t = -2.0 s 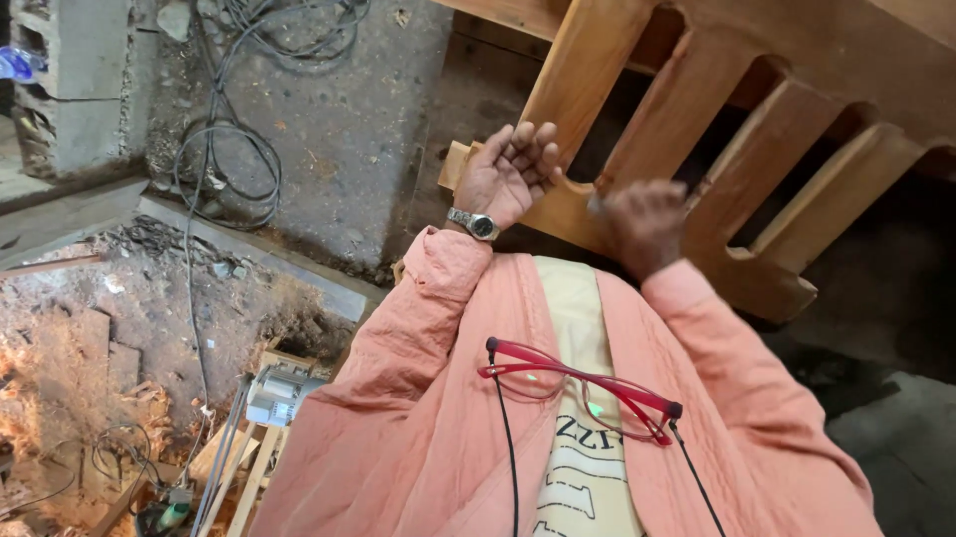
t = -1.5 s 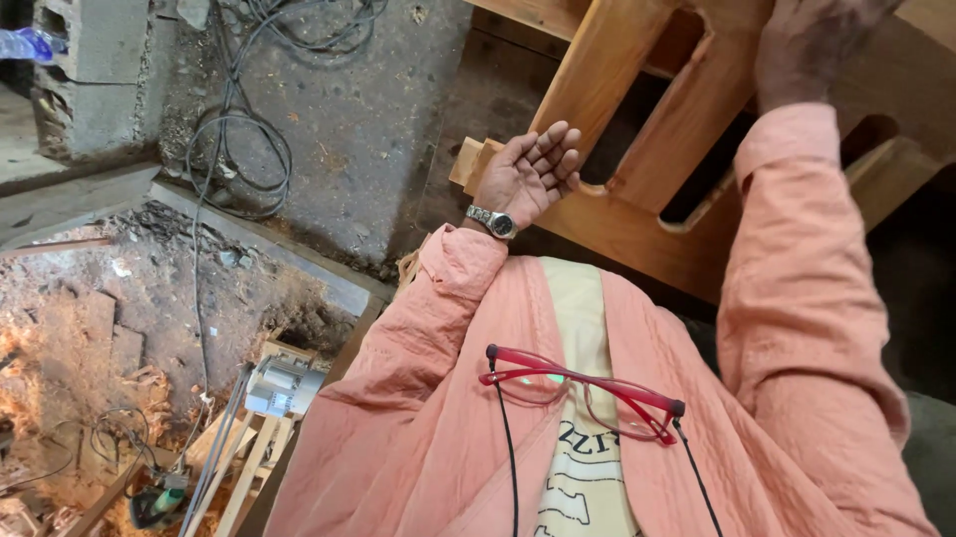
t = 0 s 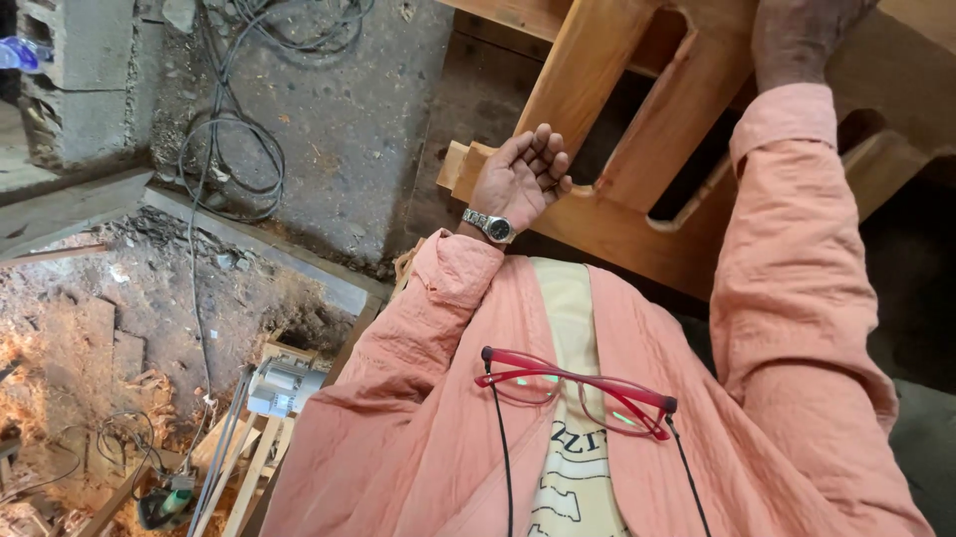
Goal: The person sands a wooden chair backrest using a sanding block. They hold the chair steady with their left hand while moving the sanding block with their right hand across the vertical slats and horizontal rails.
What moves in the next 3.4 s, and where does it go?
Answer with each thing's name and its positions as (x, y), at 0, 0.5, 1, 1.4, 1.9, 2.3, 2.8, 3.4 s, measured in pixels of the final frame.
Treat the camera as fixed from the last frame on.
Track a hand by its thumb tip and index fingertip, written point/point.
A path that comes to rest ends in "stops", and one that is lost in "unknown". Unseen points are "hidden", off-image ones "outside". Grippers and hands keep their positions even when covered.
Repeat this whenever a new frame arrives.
left hand: (531, 135)/(548, 129) (539, 136)/(556, 130) (534, 130)/(553, 129) (526, 129)/(544, 135) (519, 132)/(543, 141) (513, 131)/(530, 139) (521, 133)/(544, 136) (520, 132)/(543, 136)

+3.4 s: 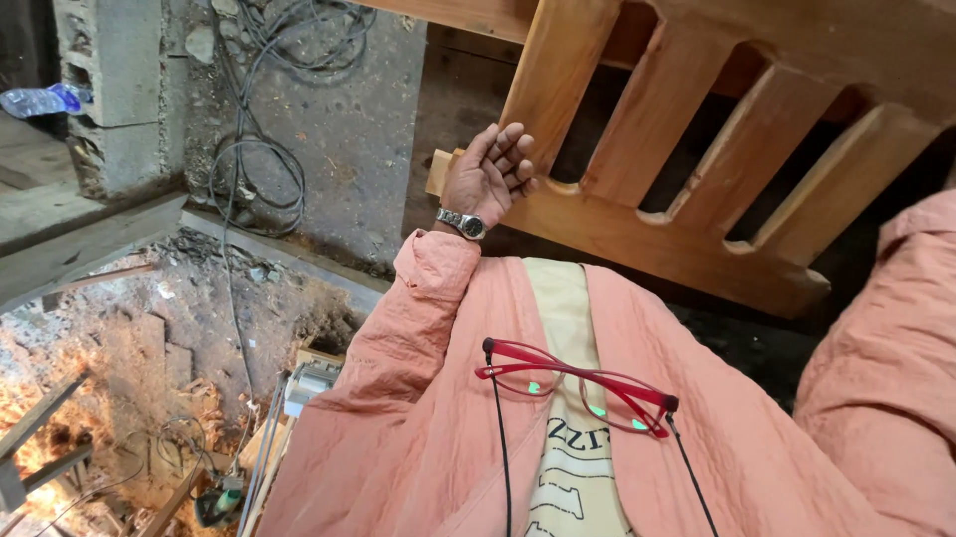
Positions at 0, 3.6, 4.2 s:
left hand: (495, 126)/(519, 127) (561, 64)/(588, 60) (633, 111)/(650, 103)
right hand: outside/(861, 2) (936, 106)/outside outside

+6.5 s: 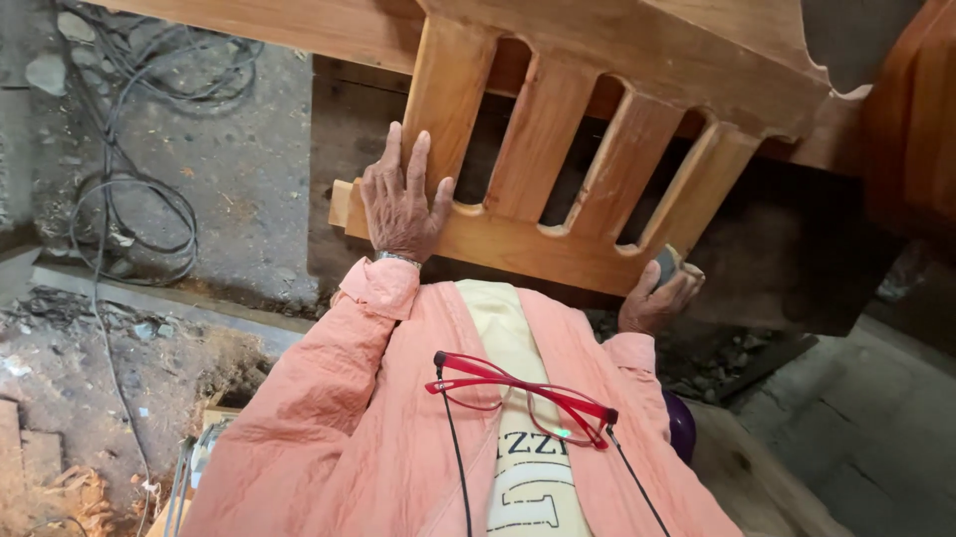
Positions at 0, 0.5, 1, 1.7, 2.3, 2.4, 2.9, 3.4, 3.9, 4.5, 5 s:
gray and yellow sanding block: (668, 265) (842, 62) (671, 264) (662, 268) (782, 73) (740, 131) (723, 179) (703, 205) (730, 137) (654, 292) (787, 76)
right hand: (657, 266)/(673, 270) (829, 63)/(872, 55) (655, 257)/(684, 264) (651, 256)/(682, 251) (774, 69)/(813, 65) (730, 128)/(763, 122) (714, 178)/(750, 175) (692, 199)/(722, 193) (723, 131)/(763, 126) (643, 284)/(662, 287) (779, 77)/(790, 75)

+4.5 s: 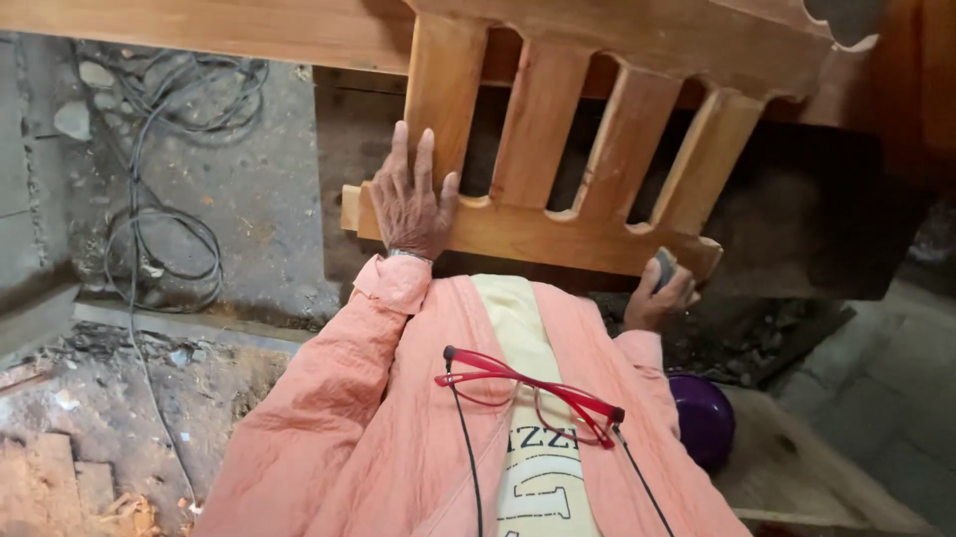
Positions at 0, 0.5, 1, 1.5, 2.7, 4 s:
gray and yellow sanding block: (665, 268) (779, 34) (669, 259) (766, 24) (593, 231) (630, 97)
left hand: (453, 173)/(429, 134) (449, 173)/(415, 136) (453, 171)/(409, 134) (451, 169)/(394, 137) (414, 185)/(397, 181) (413, 185)/(399, 181)
right hand: (652, 261)/(673, 262) (770, 36)/(782, 32) (664, 250)/(683, 247) (758, 18)/(806, 9) (602, 189)/(615, 192) (612, 84)/(629, 92)

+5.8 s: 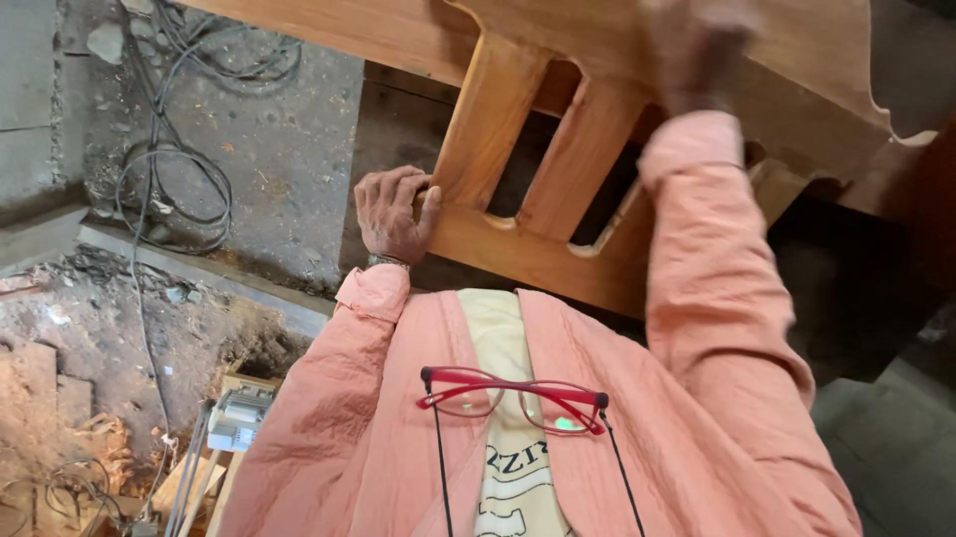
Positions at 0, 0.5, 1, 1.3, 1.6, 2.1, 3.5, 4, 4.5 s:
gray and yellow sanding block: hidden hidden (588, 29) (545, 35) (740, 94) (609, 50) (861, 107) (657, 65) (677, 38)
right hand: (678, 4)/(681, 28) (695, 22)/(697, 31) (597, 60)/(628, 6) (553, 64)/(572, 25) (719, 113)/(740, 118) (633, 80)/(630, 48) (828, 125)/(861, 98) (667, 106)/(676, 64) (679, 74)/(689, 42)

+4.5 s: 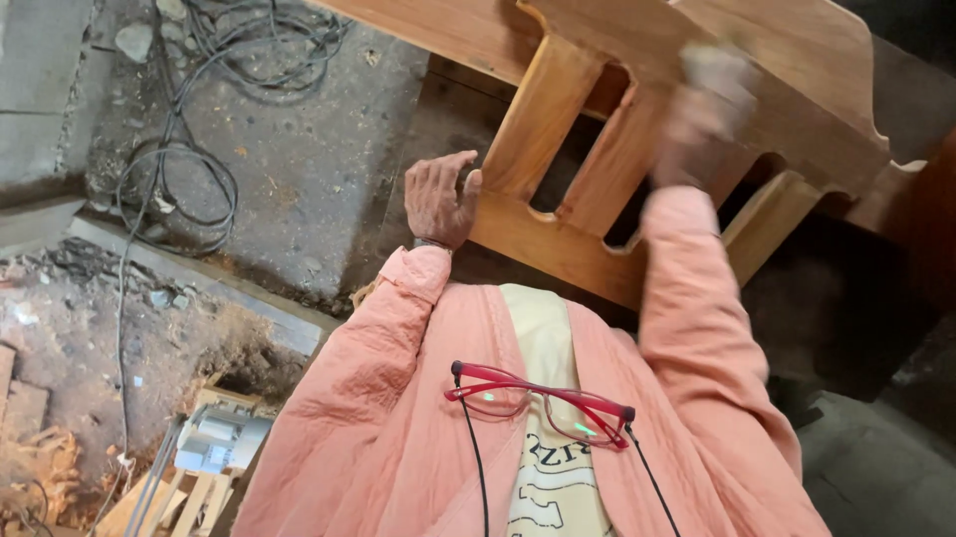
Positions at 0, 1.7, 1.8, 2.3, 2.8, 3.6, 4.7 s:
gray and yellow sanding block: (710, 64) hidden (543, 3) (527, 114) (507, 184) (505, 173) (621, 288)
left hand: (478, 176)/(473, 157) (468, 168)/(470, 156) (460, 166)/(463, 152) (443, 175)/(444, 159) (426, 171)/(435, 150) (421, 187)/(433, 159) (444, 204)/(432, 159)

